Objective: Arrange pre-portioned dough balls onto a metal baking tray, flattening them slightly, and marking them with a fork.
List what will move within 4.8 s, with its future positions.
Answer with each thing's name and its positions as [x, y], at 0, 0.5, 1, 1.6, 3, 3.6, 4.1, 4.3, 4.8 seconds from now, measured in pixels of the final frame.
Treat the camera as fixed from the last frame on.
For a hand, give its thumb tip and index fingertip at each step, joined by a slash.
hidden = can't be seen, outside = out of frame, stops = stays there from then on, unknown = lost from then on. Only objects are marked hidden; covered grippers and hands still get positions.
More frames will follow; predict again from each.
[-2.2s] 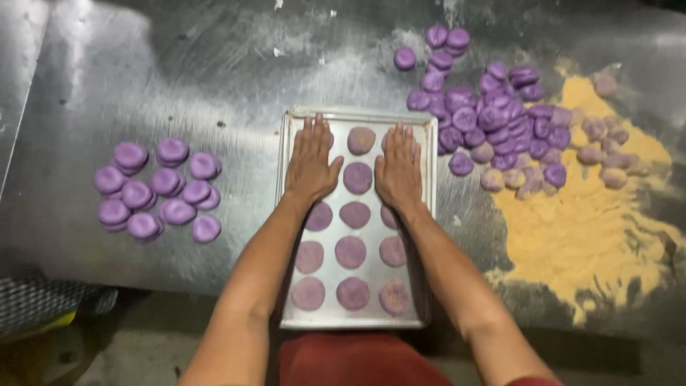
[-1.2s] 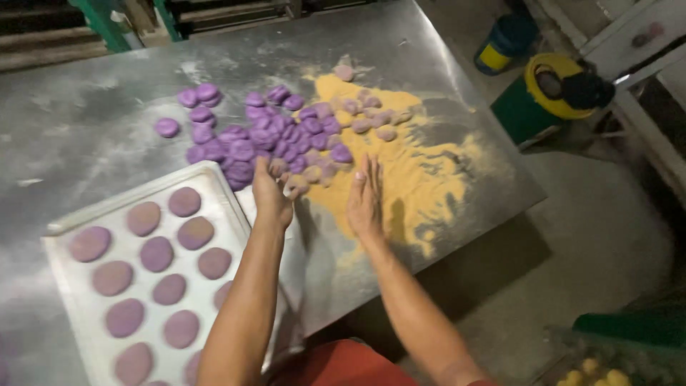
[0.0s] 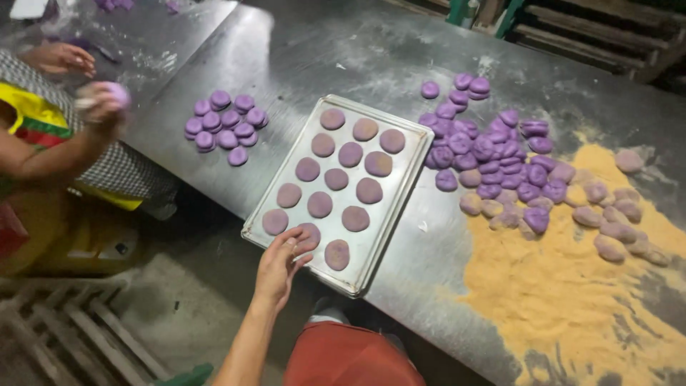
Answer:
metal fork: hidden [278, 265] [371, 310] [333, 269] [427, 283] [349, 197] [367, 203] [373, 210] [330, 198]
left hand: [290, 242]/[298, 231] [289, 262]/[293, 248] [345, 292]/[346, 286] [295, 270]/[296, 261] [355, 259]/[358, 256] [315, 216]/[319, 208] [282, 201]/[282, 194] [323, 211]/[326, 197] [290, 189]/[289, 185]
right hand: [648, 312]/[646, 309] [407, 293]/[419, 275] [378, 309]/[375, 306] [322, 263]/[319, 264] [397, 253]/[394, 251] [339, 194]/[338, 194] [350, 195]/[349, 197] [360, 201]/[359, 203] [318, 188]/[320, 189]

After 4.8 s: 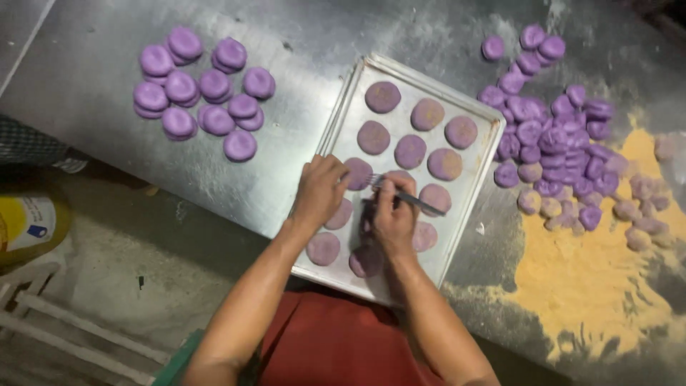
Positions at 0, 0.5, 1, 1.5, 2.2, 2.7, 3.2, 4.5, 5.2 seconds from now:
metal baking tray with purple dough rounds: [394, 182] [394, 182] [394, 182] [394, 182] [394, 182] [394, 182] [425, 202] [550, 376] outside
metal fork: [407, 196] [459, 173] [509, 190] [552, 164] [491, 142] [561, 244] [507, 275] hidden hidden
left hand: [351, 178]/[351, 172] [396, 169]/[397, 165] [452, 179]/[457, 173] [466, 167]/[471, 157] [418, 144]/[426, 129] [361, 158]/[367, 150] [306, 260]/[303, 254] unknown
right hand: [392, 182]/[391, 180] [433, 161]/[429, 164] [502, 175]/[499, 174] [529, 140]/[523, 140] [470, 122]/[466, 123] [543, 231]/[535, 240] [481, 306]/[487, 308] outside outside

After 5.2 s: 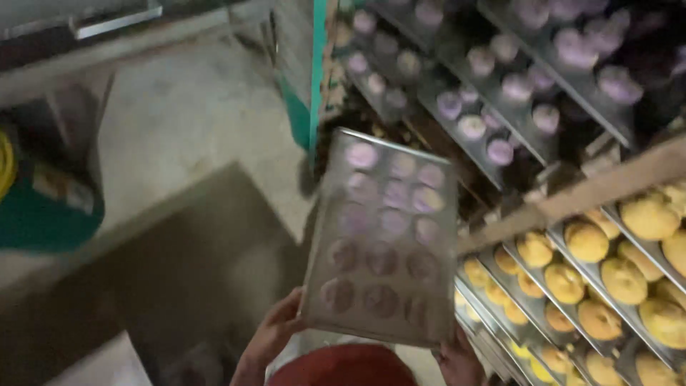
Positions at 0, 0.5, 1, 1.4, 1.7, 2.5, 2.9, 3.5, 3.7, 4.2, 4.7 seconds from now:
metal baking tray with purple dough rounds: [384, 238] [442, 205] [460, 198] [458, 227] hidden hidden hidden hidden hidden hidden hidden
left hand: [307, 321]/[312, 298] [377, 207]/[386, 199] [414, 183]/[414, 178] [387, 216]/[388, 215] [217, 314]/[222, 311] [64, 268]/[92, 240] outside outside outside outside outside
right hand: [442, 347]/[445, 324] [453, 293]/[459, 285] [484, 243]/[478, 242] [441, 257]/[433, 257] [400, 257]/[392, 259] [88, 262]/[69, 253] outside outside outside outside outside

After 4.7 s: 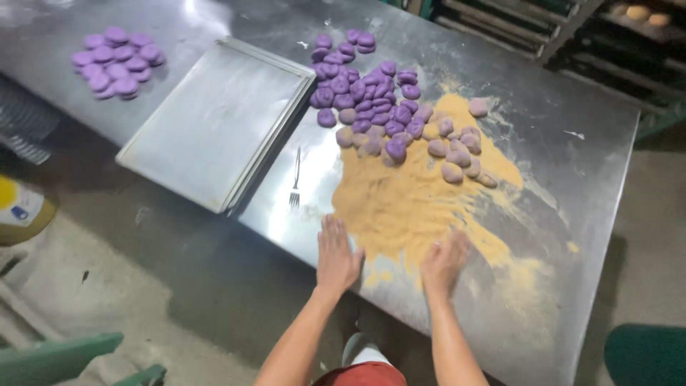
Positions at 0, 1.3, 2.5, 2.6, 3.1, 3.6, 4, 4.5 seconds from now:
handful of crumb-coated purple dough balls: hidden [368, 152] [404, 183] [401, 185] [397, 183] [399, 188] [394, 179] [316, 147]
left hand: [366, 253]/[340, 223] [346, 143]/[338, 124] [388, 160]/[382, 147] [399, 171]/[386, 150] [385, 164]/[382, 152] [386, 177]/[385, 161] [387, 168]/[388, 162] [310, 138]/[307, 127]
right hand: [437, 244]/[457, 232] [400, 138]/[411, 127] [432, 165]/[450, 170] [418, 171]/[443, 172] [412, 179]/[426, 177] [420, 187]/[434, 178] [396, 190]/[410, 176] [320, 150]/[331, 131]

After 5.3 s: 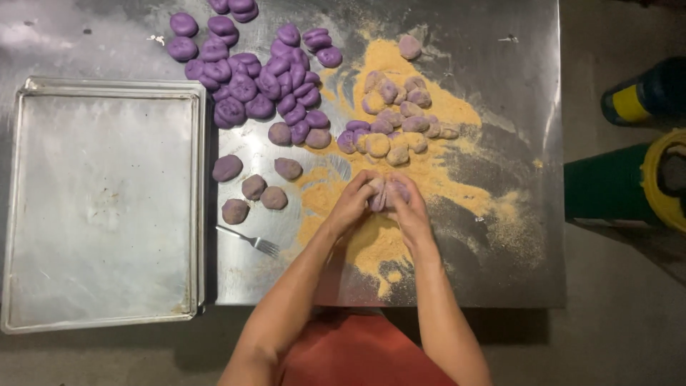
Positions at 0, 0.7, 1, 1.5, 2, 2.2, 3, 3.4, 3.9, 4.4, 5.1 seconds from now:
handful of crumb-coated purple dough balls: [377, 146] [377, 146] [393, 154] [391, 191] [393, 186] [387, 181] [381, 182] [384, 200] [388, 209] [261, 192] hidden
left hand: [376, 185]/[381, 182] [272, 183]/[269, 169] [374, 176]/[388, 131] [372, 186]/[368, 176] [378, 178]/[376, 170] [381, 200]/[384, 178] [377, 183]/[373, 176] [365, 212]/[377, 194] [377, 200]/[379, 187] [269, 188]/[258, 168] [380, 182]/[377, 160]
right hand: [395, 188]/[399, 177] [333, 181]/[343, 165] [381, 186]/[407, 151] [404, 207]/[415, 188] [405, 196]/[410, 172] [397, 194]/[386, 167] [389, 206]/[389, 180] [403, 210]/[396, 194] [383, 206]/[384, 190] [316, 189]/[318, 167] [394, 211]/[394, 187]

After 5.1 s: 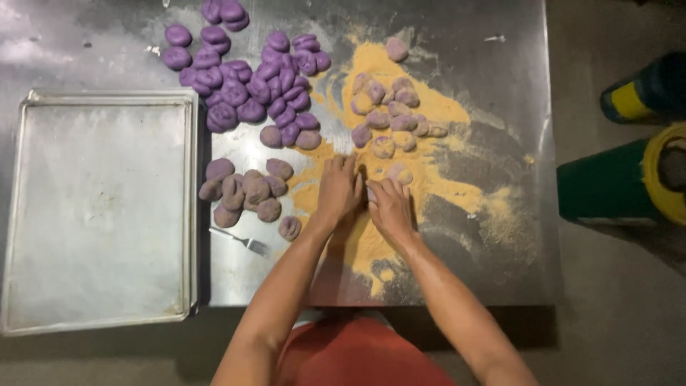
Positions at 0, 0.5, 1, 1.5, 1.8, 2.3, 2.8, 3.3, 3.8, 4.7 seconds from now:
handful of crumb-coated purple dough balls: [379, 145] [394, 153] [385, 156] [392, 163] [376, 158] [240, 202] [264, 218] stops
handful of purple dough balls: [289, 135] [289, 135] [289, 135] [289, 135] [289, 135] [289, 135] [291, 138] [369, 187] [377, 196] [386, 198]
left hand: [357, 175]/[353, 154] [381, 150]/[376, 140] [369, 160]/[357, 147] [382, 147]/[381, 142] [371, 158]/[365, 149] [235, 222]/[222, 202] [288, 133]/[269, 120] [355, 193]/[351, 174] [374, 214]/[371, 176] [360, 196]/[357, 180]
right hand: [372, 203]/[371, 180] [404, 186]/[412, 165] [412, 133]/[409, 137] [394, 166]/[400, 159] [379, 167]/[387, 152] [244, 221]/[237, 195] [299, 123]/[314, 122] [384, 187]/[397, 166] [390, 204]/[405, 188] [407, 201]/[419, 178]

